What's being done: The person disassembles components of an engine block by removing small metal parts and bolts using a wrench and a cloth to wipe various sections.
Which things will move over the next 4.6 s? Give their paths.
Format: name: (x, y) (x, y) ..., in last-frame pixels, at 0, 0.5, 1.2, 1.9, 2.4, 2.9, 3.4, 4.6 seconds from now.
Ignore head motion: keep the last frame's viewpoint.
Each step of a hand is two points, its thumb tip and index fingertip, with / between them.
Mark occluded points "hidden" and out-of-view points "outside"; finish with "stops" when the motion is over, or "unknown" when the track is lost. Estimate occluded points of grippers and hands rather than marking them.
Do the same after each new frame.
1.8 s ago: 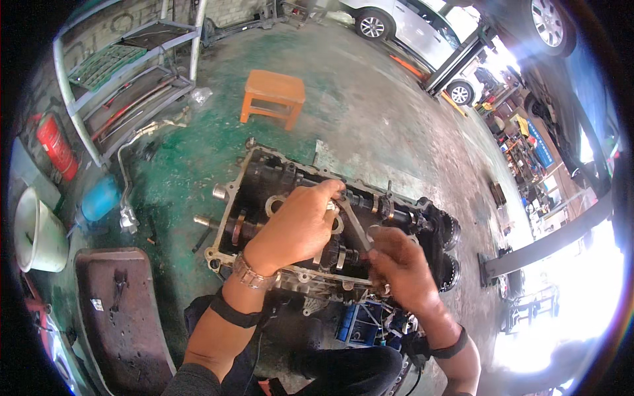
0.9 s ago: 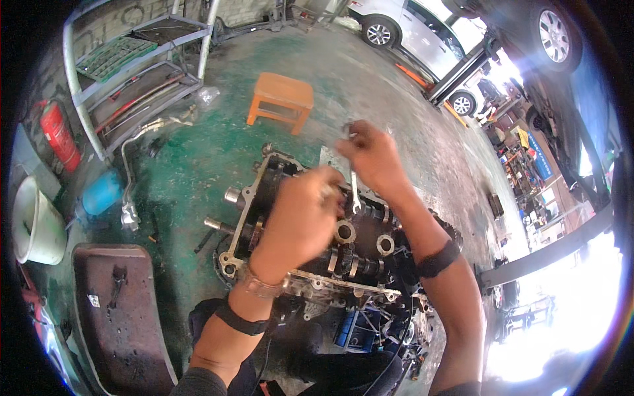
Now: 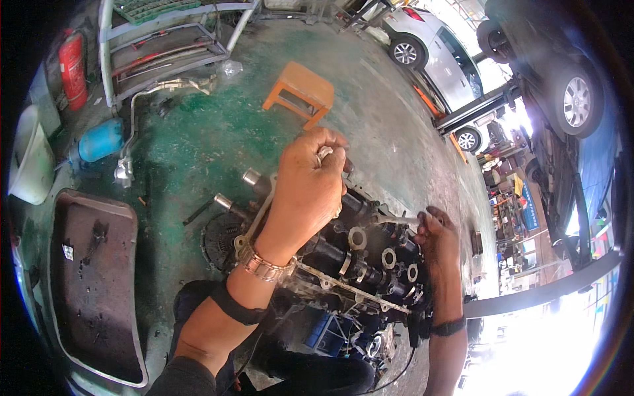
silver combination wrench: (399, 220) (359, 199) (403, 222) (396, 228) (397, 232) (388, 232) (395, 210) (373, 209)
stained white cloth: (325, 153) (319, 152) (367, 211) (365, 215) (365, 216) (366, 217) (358, 199) (329, 194)
left hand: (347, 152)/(350, 151) (339, 151)/(345, 150) (369, 212)/(373, 199) (370, 220)/(373, 201) (370, 220)/(373, 200) (370, 221)/(374, 202) (366, 203)/(368, 188) (350, 173)/(355, 162)
right hand: (430, 217)/(427, 210) (358, 209)/(364, 187) (444, 237)/(439, 233) (422, 250)/(412, 241) (420, 255)/(412, 246) (404, 259)/(399, 247) (424, 218)/(419, 215) (370, 214)/(380, 218)

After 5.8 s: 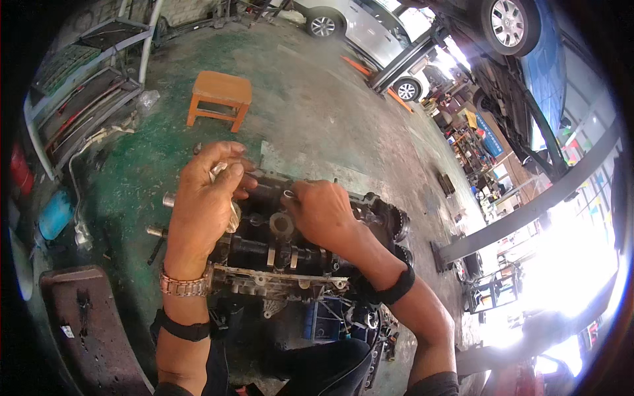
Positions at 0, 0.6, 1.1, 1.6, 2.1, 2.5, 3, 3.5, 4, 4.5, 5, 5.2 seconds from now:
right hand: (288, 200)/(302, 201) (291, 200)/(300, 199) (297, 204)/(300, 197) (288, 201)/(300, 196) (299, 209)/(299, 194) (291, 203)/(299, 195) (290, 202)/(296, 197) (289, 200)/(299, 193) (289, 203)/(294, 195) (290, 202)/(294, 193) (295, 210)/(288, 195) (302, 205)/(293, 193)

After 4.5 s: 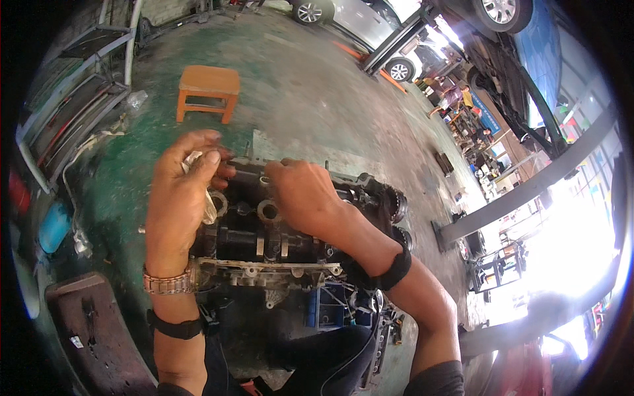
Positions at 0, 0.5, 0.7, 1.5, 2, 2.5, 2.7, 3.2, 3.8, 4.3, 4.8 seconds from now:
silver combination wrench: (266, 180) (265, 185) (278, 185) (275, 155) (276, 153) (283, 154) (278, 154) (283, 153) (282, 153) (278, 153) hidden
stained white cloth: (202, 184) (203, 185) (209, 184) (206, 179) (205, 179) (207, 178) (206, 178) (185, 188) (174, 180) (170, 182) (135, 176)
left hand: (217, 152)/(220, 139) (218, 153)/(219, 137) (223, 151)/(223, 137) (220, 149)/(223, 137) (219, 148)/(222, 136) (220, 148)/(224, 136) (219, 148)/(225, 136) (188, 140)/(207, 132) (172, 130)/(189, 129) (167, 135)/(188, 129) (144, 136)/(158, 129)
right hand: (277, 188)/(282, 179) (283, 196)/(275, 181) (290, 191)/(280, 179) (276, 162)/(289, 160) (282, 164)/(286, 157) (278, 164)/(291, 160) (280, 164)/(289, 158) (280, 164)/(288, 156) (281, 162)/(287, 153) (279, 163)/(285, 155) (261, 169)/(262, 168)

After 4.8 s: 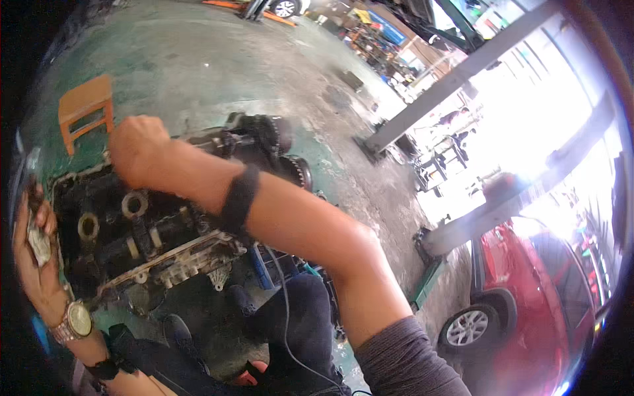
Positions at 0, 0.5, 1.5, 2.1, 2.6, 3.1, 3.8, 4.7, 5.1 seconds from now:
silver combination wrench: hidden hidden hidden hidden hidden hidden (196, 160) (146, 175) (120, 184)
stained white cloth: (39, 244) (73, 242) (88, 243) (88, 242) (86, 243) (85, 243) (85, 244) (91, 229) (98, 224)
left hand: (28, 203)/(36, 187) (76, 204)/(75, 187) (99, 209)/(92, 193) (101, 209)/(93, 192) (95, 211)/(86, 194) (96, 212)/(89, 193) (96, 211)/(87, 190) (101, 216)/(100, 196) (110, 221)/(109, 205)
right hand: (129, 166)/(131, 163) (135, 172)/(134, 162) (131, 170)/(131, 158) (131, 173)/(132, 158) (129, 172)/(129, 165) (135, 178)/(135, 167) (133, 200)/(130, 184) (149, 187)/(146, 178) (144, 188)/(138, 175)

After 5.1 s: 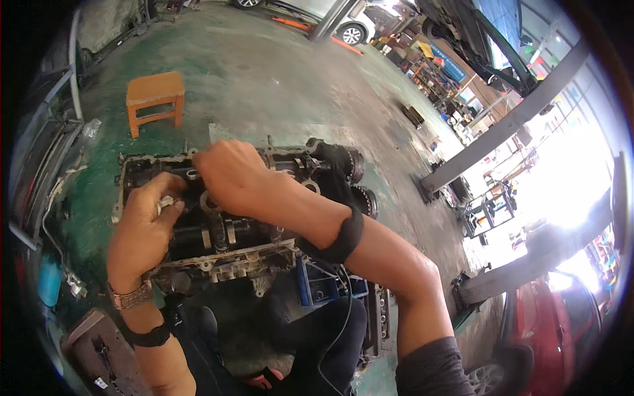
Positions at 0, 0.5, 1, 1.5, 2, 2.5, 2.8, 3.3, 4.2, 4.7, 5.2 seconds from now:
silver combination wrench: (192, 175) (211, 168) (236, 138) (275, 129) (271, 142) (279, 137) (277, 155) (275, 155) (322, 141) (338, 141) (310, 271)
stained white cloth: (165, 204) (182, 198) (132, 174) (139, 178) (152, 177) (150, 177) (149, 177) (152, 176) (152, 179) (165, 185) (228, 210)
left hand: (179, 205)/(181, 191) (190, 202)/(189, 187) (140, 171)/(141, 162) (145, 175)/(144, 166) (157, 178)/(154, 166) (155, 177)/(153, 167) (154, 177)/(152, 168) (157, 178)/(155, 169) (157, 179)/(157, 169) (176, 181)/(175, 170) (226, 165)/(243, 169)
right hand: (216, 184)/(212, 171) (225, 177)/(221, 166) (227, 151)/(231, 140) (262, 136)/(284, 136) (270, 151)/(281, 147) (268, 145)/(282, 139) (270, 164)/(288, 160) (276, 168)/(280, 156) (316, 147)/(322, 149) (330, 144)/(334, 142) (288, 269)/(279, 259)

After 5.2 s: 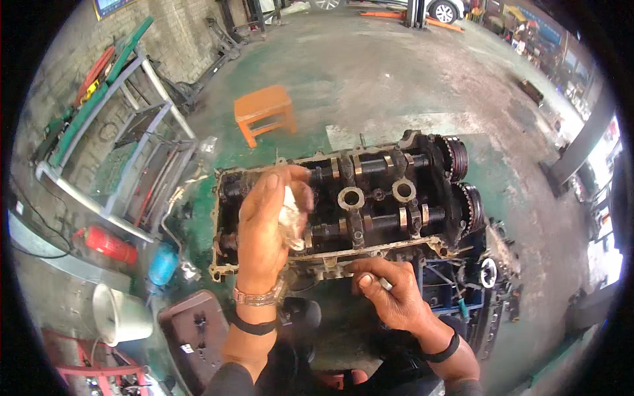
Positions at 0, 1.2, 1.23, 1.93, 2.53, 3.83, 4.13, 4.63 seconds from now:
silver combination wrench: (385, 284) (420, 271) (418, 271) (426, 266) (420, 276) (398, 295) (401, 292) (393, 292)
stained white cloth: (290, 218) (395, 253) (393, 253) (372, 240) (389, 250) (340, 281) (341, 272) (341, 274)
left hand: (281, 177)/(308, 177) (408, 266)/(394, 220) (408, 270)/(393, 224) (358, 224)/(354, 216) (389, 246)/(385, 245) (374, 167)/(377, 156) (386, 164)/(378, 157) (365, 144)/(364, 142)
right hand: (359, 279)/(355, 267) (392, 262)/(402, 246) (392, 262)/(401, 249) (397, 256)/(397, 247) (385, 278)/(397, 246) (343, 286)/(351, 282) (347, 285)/(352, 278) (345, 291)/(348, 281)

